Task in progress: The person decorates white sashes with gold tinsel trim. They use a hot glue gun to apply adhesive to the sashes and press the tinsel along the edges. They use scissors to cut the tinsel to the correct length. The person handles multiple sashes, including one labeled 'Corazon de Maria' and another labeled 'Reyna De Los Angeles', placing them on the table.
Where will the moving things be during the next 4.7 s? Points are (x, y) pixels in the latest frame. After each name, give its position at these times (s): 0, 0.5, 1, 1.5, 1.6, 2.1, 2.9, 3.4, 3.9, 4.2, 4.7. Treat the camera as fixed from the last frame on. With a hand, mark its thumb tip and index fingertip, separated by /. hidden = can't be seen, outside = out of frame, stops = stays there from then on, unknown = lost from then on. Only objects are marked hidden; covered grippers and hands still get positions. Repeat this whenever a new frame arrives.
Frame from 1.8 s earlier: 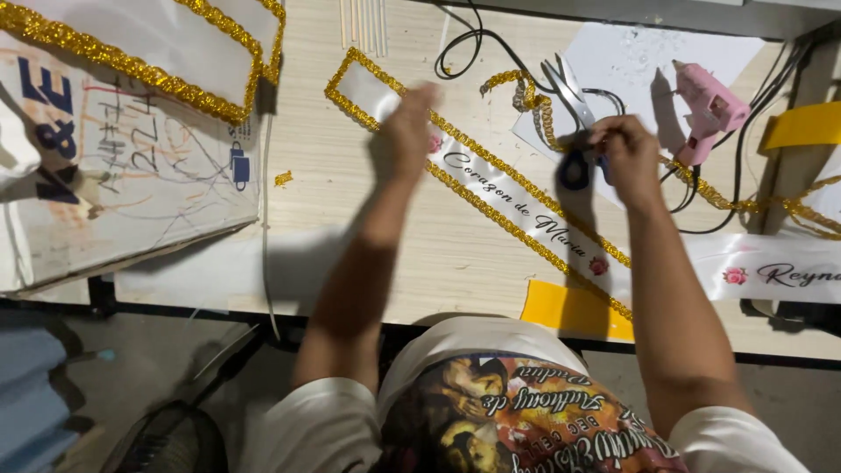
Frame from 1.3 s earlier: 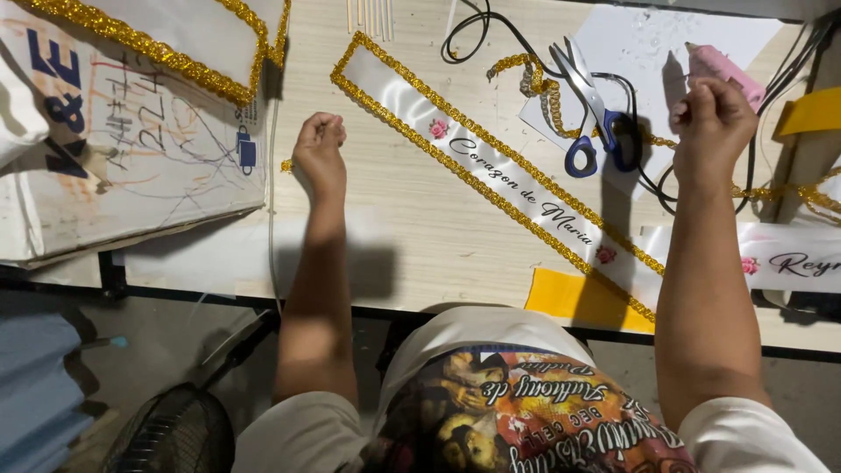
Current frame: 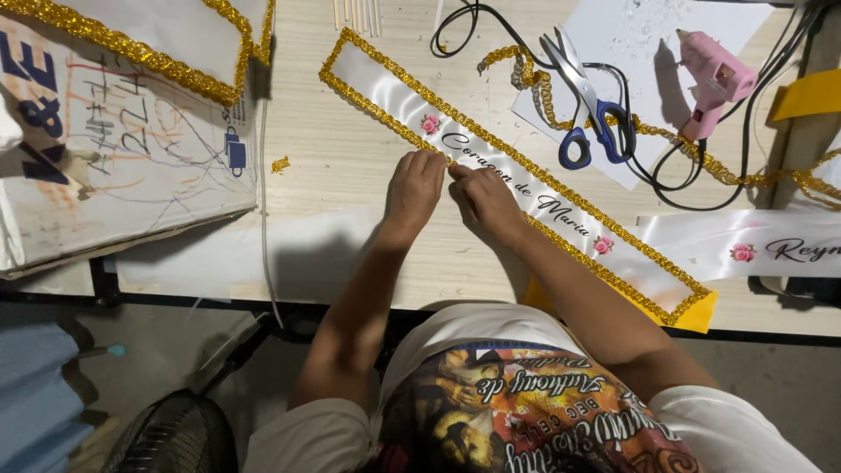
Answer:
gold-trimmed white 'Corazon de Maria' sash: (513, 184) (515, 183) (515, 187) (515, 187) (515, 187) (502, 176) (488, 153) stops
left hand: (443, 165)/(442, 158) (323, 151)/(321, 165) (301, 136)/(303, 133) (321, 112)/(310, 120) (332, 100)/(319, 111) (336, 55)/(321, 64) (361, 130)/(358, 129) (370, 151)/(364, 156) (364, 150)/(358, 152) (362, 150)/(354, 162) (376, 155)/(372, 157)
right hand: (458, 191)/(459, 183) (489, 168)/(492, 162) (678, 89)/(683, 80) (740, 168)/(749, 154) (724, 181)/(724, 171) (638, 203)/(641, 209) (625, 176)/(619, 187) (597, 148)/(593, 150) (688, 136)/(688, 140) (726, 153)/(723, 167) (731, 197)/(733, 202)

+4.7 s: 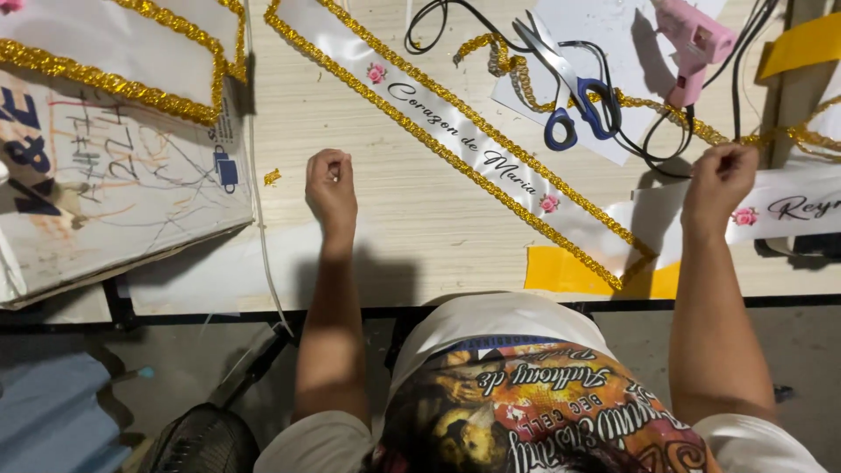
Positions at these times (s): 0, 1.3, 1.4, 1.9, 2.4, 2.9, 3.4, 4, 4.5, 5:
left hand: (347, 156)/(342, 157) (373, 155)/(369, 150) (373, 156)/(369, 151) (373, 158)/(368, 158) (375, 166)/(370, 163) (390, 169)/(390, 162) (441, 170)/(453, 155) (446, 165)/(448, 160) (402, 153)/(400, 151) (422, 176)/(425, 156)
right hand: (715, 148)/(718, 152) (687, 150)/(690, 154) (669, 153)/(673, 155) (517, 185)/(521, 184) (473, 196)/(471, 189) (471, 202)/(456, 184) (450, 203)/(450, 192) (528, 184)/(526, 175) (521, 167)/(524, 161) (428, 159)/(430, 152)

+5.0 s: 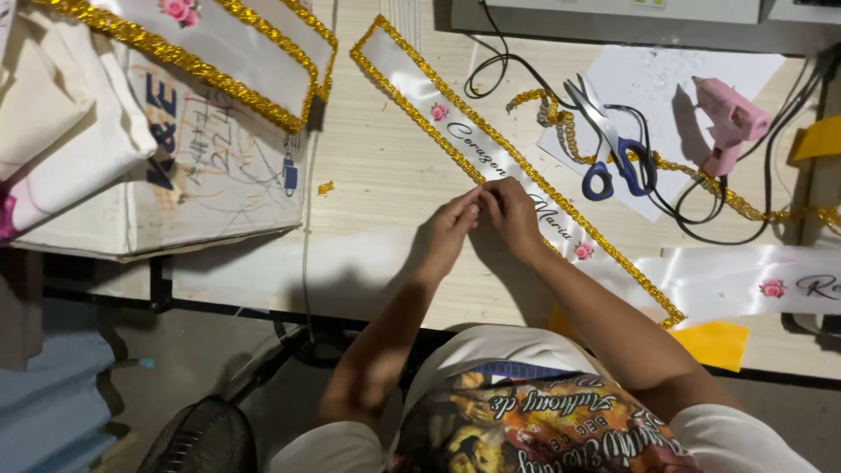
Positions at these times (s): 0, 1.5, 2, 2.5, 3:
left hand: (476, 209)/(481, 192) (375, 86)/(371, 88) (373, 58)/(361, 51) (387, 56)/(374, 40) (409, 59)/(406, 52)
right hand: (485, 194)/(488, 188) (673, 150)/(671, 163) (692, 152)/(699, 159) (683, 146)/(685, 155) (617, 112)/(620, 93)

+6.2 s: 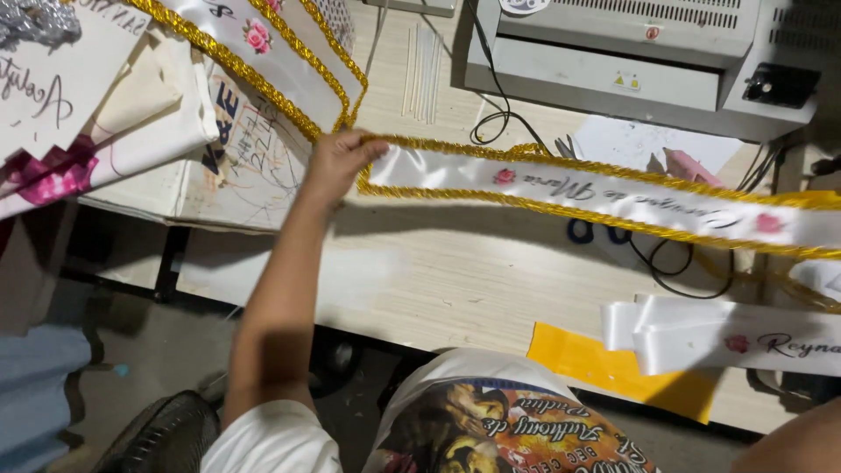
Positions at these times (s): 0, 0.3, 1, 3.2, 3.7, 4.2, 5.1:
gold-trimmed white 'Corazon de Maria' sash: (631, 200) (541, 227) (541, 222) (527, 1) (304, 15) outside outside
left hand: (385, 145)/(387, 145) (416, 113)/(412, 114) (493, 133)/(486, 107) (174, 76)/(184, 53) unknown

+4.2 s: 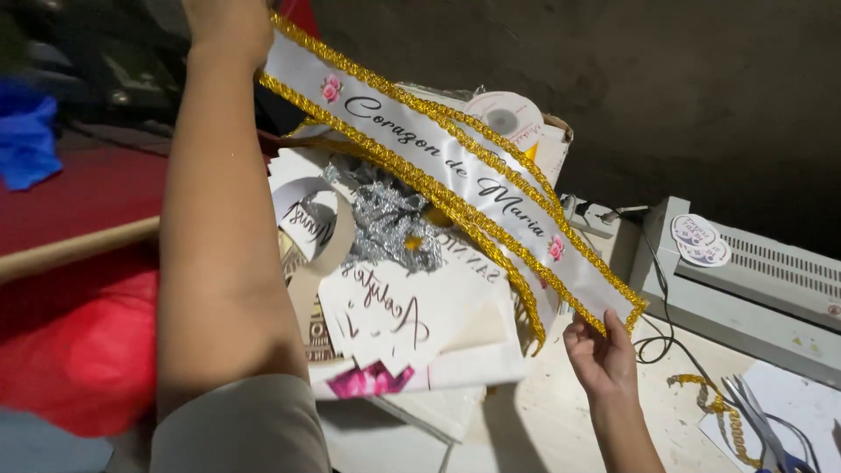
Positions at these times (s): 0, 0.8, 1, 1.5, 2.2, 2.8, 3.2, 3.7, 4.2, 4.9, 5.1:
gold-trimmed white 'Corazon de Maria' sash: (449, 167) (475, 152) (498, 290) stops
right hand: (610, 312)/(603, 304) (569, 333)/(547, 337) (583, 349)/(559, 354) (653, 403)/(651, 393) outside outside outside outside outside outside outside

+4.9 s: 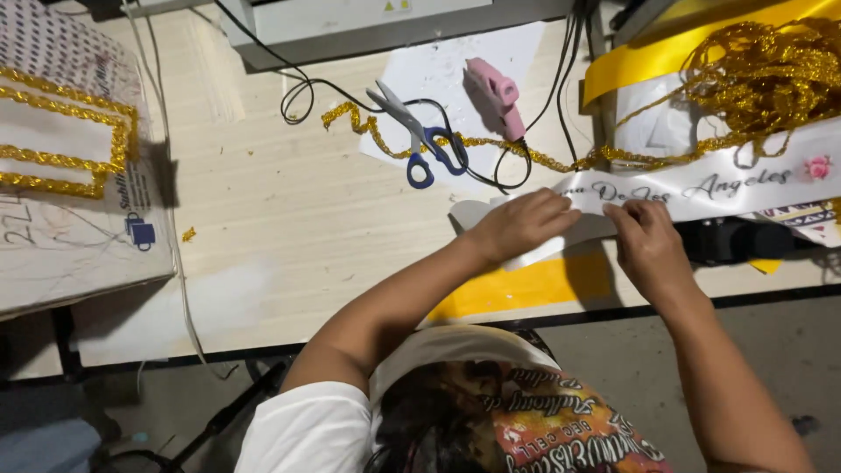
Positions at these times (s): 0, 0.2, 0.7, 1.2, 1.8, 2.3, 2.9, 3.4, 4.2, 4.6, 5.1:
white 'Reyna De Los Angeles' sash: (657, 196) (649, 193) (649, 195) (610, 194) (615, 189) (499, 210) (405, 175) (413, 166) (404, 173) stops
left hand: (554, 228)/(578, 212) (545, 220)/(565, 206) (470, 234)/(462, 206) (441, 229)/(449, 215) (443, 219)/(440, 214) (354, 186)/(358, 180) (211, 176)/(210, 175) (229, 178)/(224, 170) (379, 192)/(376, 170) (505, 253)/(520, 231) (507, 247)/(515, 232)
right hand: (624, 231)/(609, 205) (611, 234)/(595, 205) (548, 228)/(542, 212) (482, 237)/(462, 213) (466, 216)/(469, 204) (500, 212)/(506, 209) (611, 171)/(619, 164) (620, 148)/(640, 142) (476, 239)/(479, 212) (546, 241)/(554, 215) (545, 198)/(551, 185)

